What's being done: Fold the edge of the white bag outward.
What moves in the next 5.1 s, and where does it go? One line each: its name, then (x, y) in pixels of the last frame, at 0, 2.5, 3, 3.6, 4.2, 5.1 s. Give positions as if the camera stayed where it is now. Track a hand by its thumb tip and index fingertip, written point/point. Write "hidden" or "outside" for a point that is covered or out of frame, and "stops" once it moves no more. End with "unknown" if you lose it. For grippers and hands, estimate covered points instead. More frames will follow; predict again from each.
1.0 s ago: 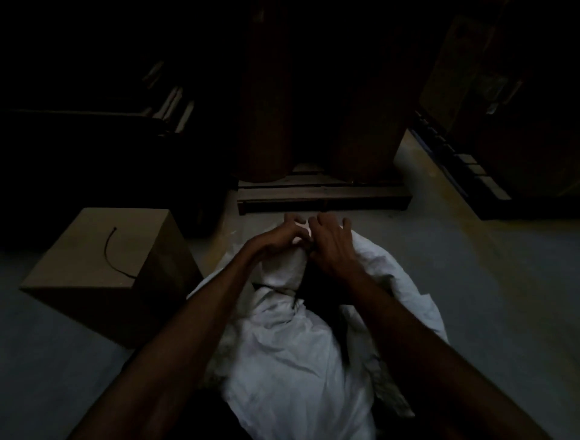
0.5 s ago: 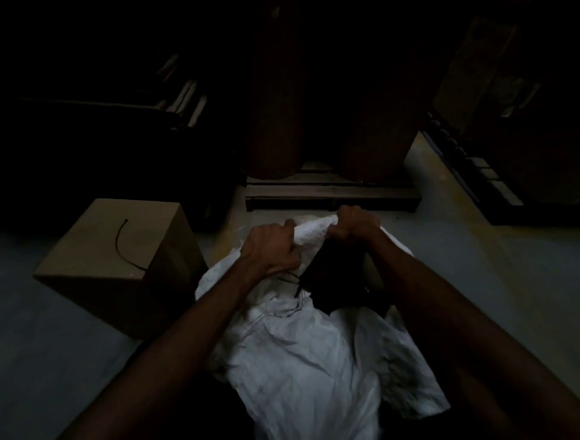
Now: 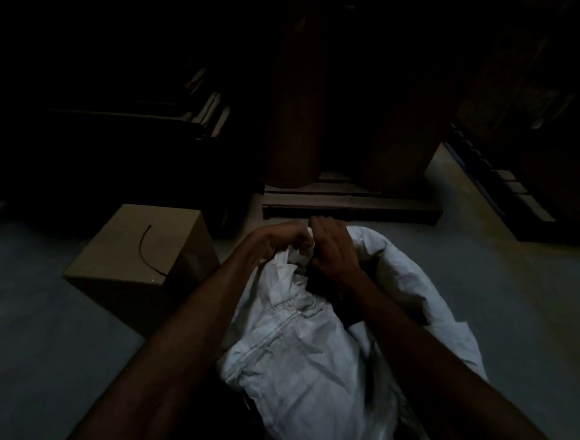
white woven bag: (335, 336) (314, 358) (318, 355) (313, 350) (318, 361) (316, 352)
left hand: (300, 263)/(311, 261) (281, 262)/(277, 216) (279, 260)/(278, 222) (281, 234)/(275, 216) (320, 266)/(328, 237) (315, 283)/(314, 261)
right hand: (302, 255)/(313, 228) (285, 256)/(277, 217) (313, 246)/(318, 227) (316, 274)/(336, 232) (315, 278)/(325, 225) (343, 291)/(346, 246)

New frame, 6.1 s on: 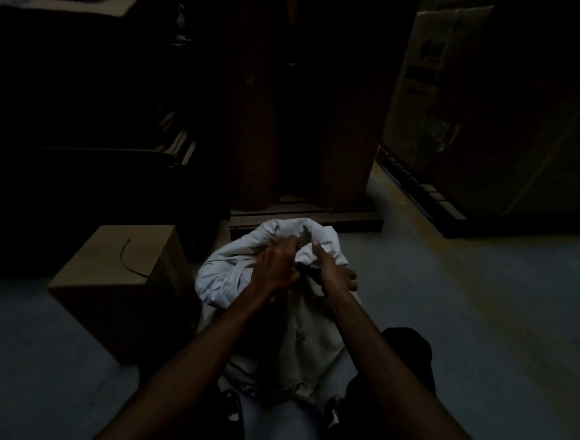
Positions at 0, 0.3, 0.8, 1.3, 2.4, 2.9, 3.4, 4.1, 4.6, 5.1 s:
white woven bag: (285, 304) (276, 311) (287, 307) (297, 293) hidden (284, 299) (285, 300) (273, 297) stops
left hand: (301, 266)/(296, 243) (319, 301)/(321, 261) (315, 276)/(331, 238) (328, 272)/(322, 265) unknown
right hand: (313, 239)/(339, 274) (318, 254)/(317, 262) (328, 276)/(325, 281) (336, 270)/(339, 285) unknown

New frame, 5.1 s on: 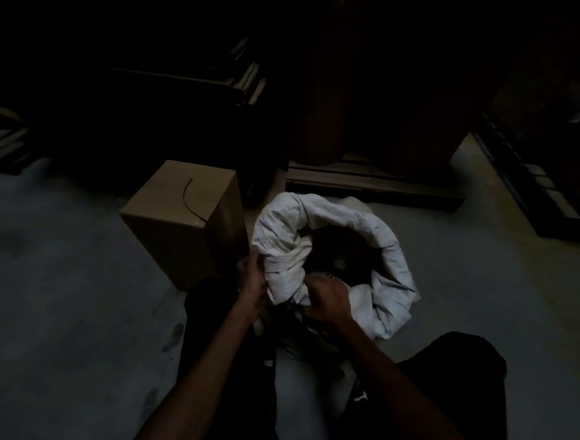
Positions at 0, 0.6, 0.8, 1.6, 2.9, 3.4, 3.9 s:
white woven bag: (331, 270) (327, 272) (325, 271) (332, 271) (342, 269) (342, 271) (349, 273)
left hand: (256, 243)/(263, 259) (278, 264)/(270, 261) (251, 256)/(270, 254) (324, 210)/(320, 200) (356, 191)/(349, 201) (371, 220)/(371, 204) (372, 215)/(363, 218)
right hand: (297, 305)/(302, 296) (296, 315)/(306, 304) (322, 259)/(337, 235) (342, 209)/(341, 212) (380, 209)/(395, 220) (397, 209)/(391, 225) (387, 229)/(404, 227)

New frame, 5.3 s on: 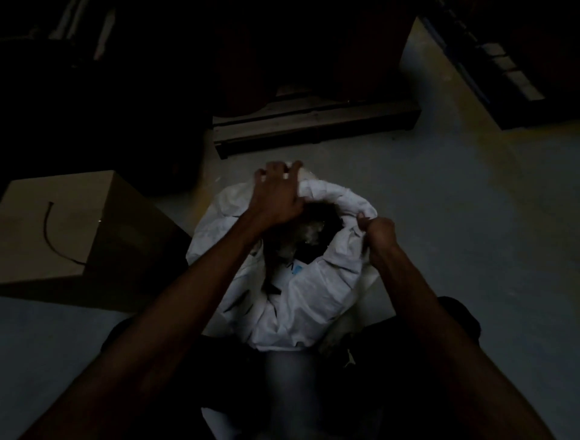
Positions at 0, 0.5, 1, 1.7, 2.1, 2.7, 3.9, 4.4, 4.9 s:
white woven bag: (285, 261) (296, 265) (290, 260) (279, 265) (277, 263) (283, 275) (281, 275) (277, 283) (284, 270)
left hand: (307, 199)/(294, 167) (270, 184)/(268, 205) (286, 208)/(267, 183) (258, 198)/(253, 202) (245, 256)/(212, 260) (187, 248)/(205, 242) (236, 308)/(247, 312) (213, 334)/(231, 313) (255, 316)/(213, 324)
right hand: (358, 215)/(357, 221) (380, 216)/(363, 215) (354, 200)/(347, 205) (341, 234)/(361, 220) (318, 268)/(348, 260) (375, 264)/(362, 257) (310, 316)/(300, 331) (304, 361)/(294, 354) (315, 338)/(325, 331)

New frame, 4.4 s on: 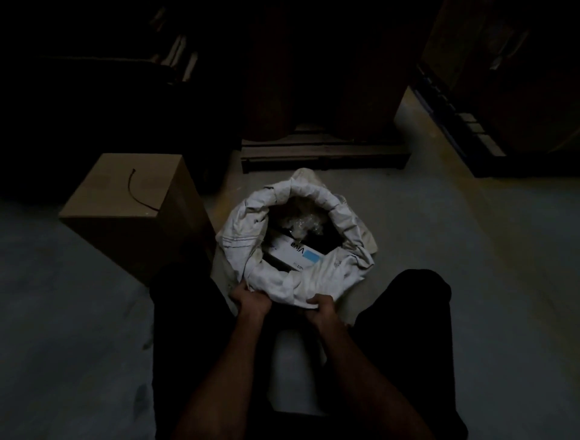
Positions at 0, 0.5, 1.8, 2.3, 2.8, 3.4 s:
white woven bag: (296, 242) (300, 240) (299, 228) (306, 230) (305, 232) (299, 233)
left hand: (245, 273)/(260, 260) (275, 269)/(239, 276) (273, 164)/(277, 173) (296, 177)/(291, 171) (295, 166)/(289, 170) (266, 241)/(264, 234)
right hand: (311, 305)/(302, 302) (319, 295)/(326, 296) (324, 191)/(326, 195) (330, 177)/(332, 189) (337, 195)/(337, 193) (339, 255)/(341, 248)

